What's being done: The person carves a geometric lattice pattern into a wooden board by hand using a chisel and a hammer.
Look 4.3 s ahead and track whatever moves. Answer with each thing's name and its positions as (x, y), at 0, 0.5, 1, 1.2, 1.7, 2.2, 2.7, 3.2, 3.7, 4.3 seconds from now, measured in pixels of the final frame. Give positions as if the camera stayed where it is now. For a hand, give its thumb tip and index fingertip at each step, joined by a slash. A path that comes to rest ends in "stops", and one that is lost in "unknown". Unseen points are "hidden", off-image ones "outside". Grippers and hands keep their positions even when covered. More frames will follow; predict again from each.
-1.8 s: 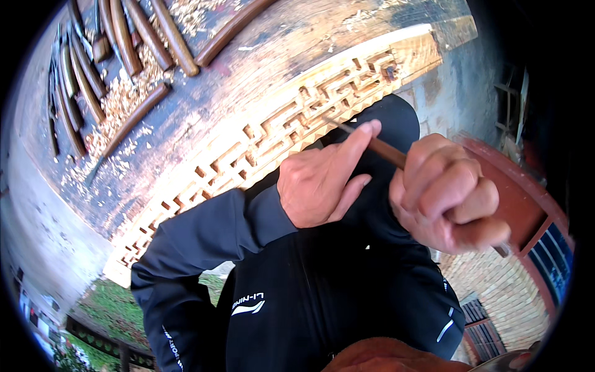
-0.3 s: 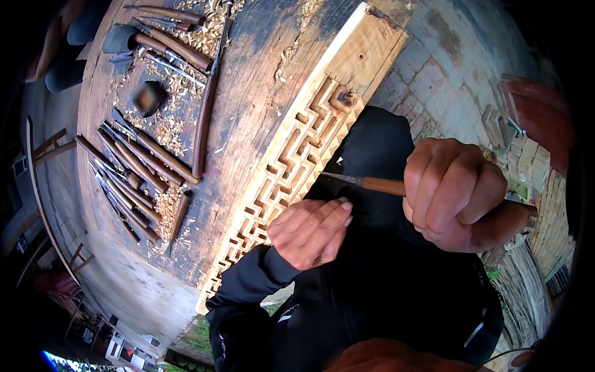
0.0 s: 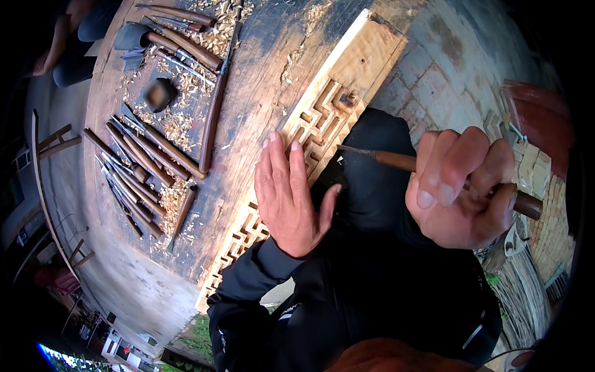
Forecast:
narrow wooden-handled chisel: (423, 166) (428, 178) (375, 174) (366, 170) (362, 167) (343, 170) (342, 184) (353, 183) (359, 198) (360, 191)
lattice-carved wooden board: (282, 172) (270, 187) (274, 198) stops
left hand: (325, 183)/(298, 142) (295, 204)/(276, 161) (362, 206)/(328, 153) (361, 206)/(327, 150) (359, 206)/(326, 151) (356, 199)/(310, 152) (351, 201)/(311, 156) (354, 198)/(319, 155) (355, 204)/(330, 161) (350, 196)/(322, 157)
right hand: (524, 206)/(475, 194) (514, 282)/(478, 228) (473, 334)/(410, 243) (474, 326)/(399, 231) (473, 329)/(404, 222) (437, 355)/(366, 229) (406, 354)/(348, 245) (433, 355)/(380, 244) (410, 362)/(369, 270) (429, 351)/(388, 260)

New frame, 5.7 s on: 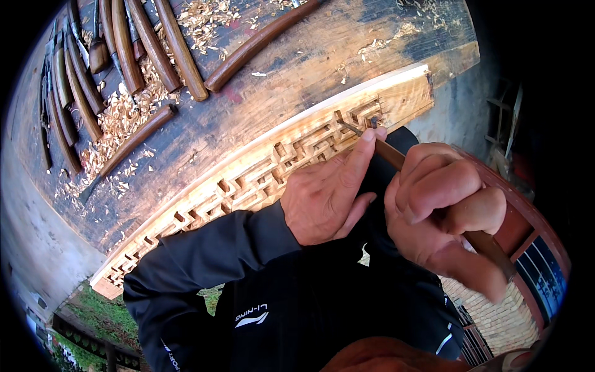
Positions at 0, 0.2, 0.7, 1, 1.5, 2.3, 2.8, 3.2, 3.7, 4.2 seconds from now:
narrow wooden-handled chisel: (413, 171) (431, 179) (417, 169) (416, 168) (407, 170) (406, 156) (425, 164) (417, 166) (408, 170) (434, 178)
left hand: (362, 193)/(373, 127) (364, 195)/(383, 135) (366, 193)/(374, 125) (367, 193)/(373, 124) (372, 201)/(367, 122) (376, 205)/(366, 119) (368, 199)/(371, 118) (364, 201)/(371, 122) (367, 205)/(367, 125) (362, 201)/(377, 128)
right hand: (472, 321)/(444, 227) (504, 335)/(476, 250) (499, 320)/(456, 233) (502, 317)/(454, 228) (489, 335)/(446, 233) (524, 298)/(455, 217) (544, 250)/(476, 227) (526, 291)/(463, 231) (507, 313)/(447, 231) (502, 322)/(477, 250)

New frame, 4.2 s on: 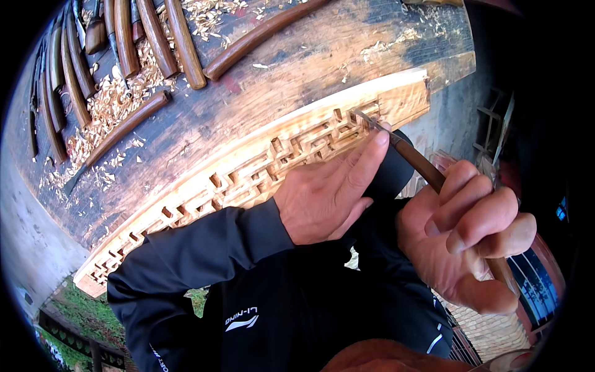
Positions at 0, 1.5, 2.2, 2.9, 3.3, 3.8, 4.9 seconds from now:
narrow wooden-handled chisel: (436, 180) (415, 164) (417, 189) (406, 194) (419, 206) (437, 180) (417, 172)
left hand: (357, 201)/(380, 128) (367, 203)/(367, 117) (357, 194)/(380, 128) (352, 201)/(379, 144) (359, 220)/(388, 167) (364, 221)/(385, 145) (357, 199)/(368, 128)
right hand: (502, 320)/(478, 251) (470, 255)/(452, 251) (490, 307)/(448, 258) (482, 291)/(438, 252) (499, 262)/(458, 247) (512, 249)/(484, 221) (492, 275)/(458, 225)

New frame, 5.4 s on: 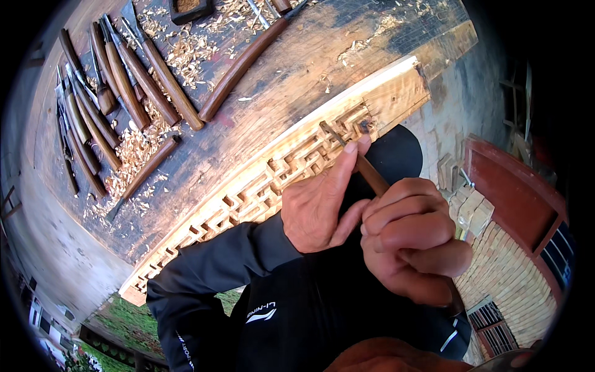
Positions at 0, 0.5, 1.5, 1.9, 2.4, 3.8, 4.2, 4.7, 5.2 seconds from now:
narrow wooden-handled chisel: (384, 193) (401, 191) (393, 175) (406, 181) (411, 184) (398, 186) (410, 181) (406, 176) (401, 171)
left hand: (359, 199)/(349, 139) (360, 204)/(359, 138) (358, 203)/(349, 130) (357, 202)/(358, 136) (359, 210)/(370, 138) (364, 198)/(351, 123) (362, 213)/(366, 138) (368, 211)/(362, 132) (359, 207)/(351, 126)
right hand: (428, 321)/(410, 256) (462, 310)/(435, 252) (473, 289)/(433, 233) (480, 252)/(447, 216) (486, 228)/(449, 220) (453, 211)/(412, 207) (488, 235)/(444, 221) (481, 234)/(439, 223) (477, 199)/(421, 211)

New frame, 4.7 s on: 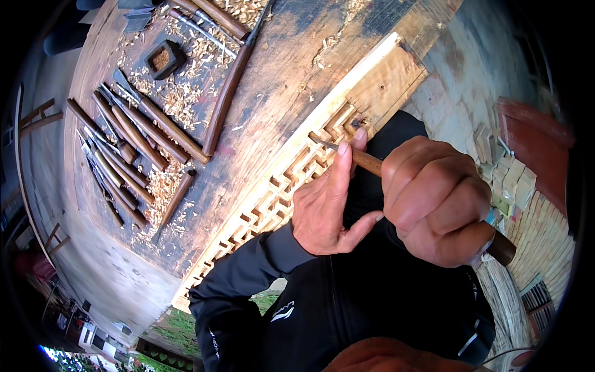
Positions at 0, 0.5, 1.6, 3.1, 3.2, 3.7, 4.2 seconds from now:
narrow wooden-handled chisel: (394, 174) (381, 173) (401, 190) (378, 179) (377, 178) (381, 182) (396, 177)
left hand: (379, 209)/(343, 136) (369, 206)/(330, 132) (368, 204)/(349, 140) (361, 203)/(338, 140) (361, 203)/(337, 138) (362, 203)/(342, 142) (365, 212)/(352, 145)
right hand: (471, 244)/(429, 226) (434, 213)/(394, 219) (460, 274)/(433, 225) (467, 272)/(419, 232) (462, 269)/(416, 229) (460, 281)/(415, 234) (508, 276)/(448, 226)

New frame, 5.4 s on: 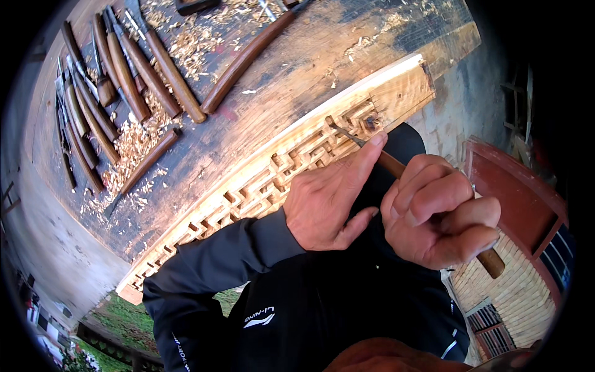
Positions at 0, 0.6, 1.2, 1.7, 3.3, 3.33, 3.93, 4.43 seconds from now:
narrow wooden-handled chisel: (405, 174) (395, 197) (432, 191) (419, 172) (396, 176) (394, 177) (379, 198) (378, 210)
left hand: (363, 211)/(373, 130) (366, 210)/(384, 156) (375, 226)/(395, 161) (369, 212)/(375, 139) (369, 204)/(371, 140) (368, 203)/(370, 139) (358, 196)/(368, 161) (360, 210)/(381, 180)
right hand: (493, 253)/(445, 223) (479, 270)/(428, 251) (518, 297)/(490, 243) (507, 299)/(465, 226) (412, 253)/(434, 241) (404, 253)/(431, 241) (436, 309)/(399, 256) (412, 289)/(391, 253)

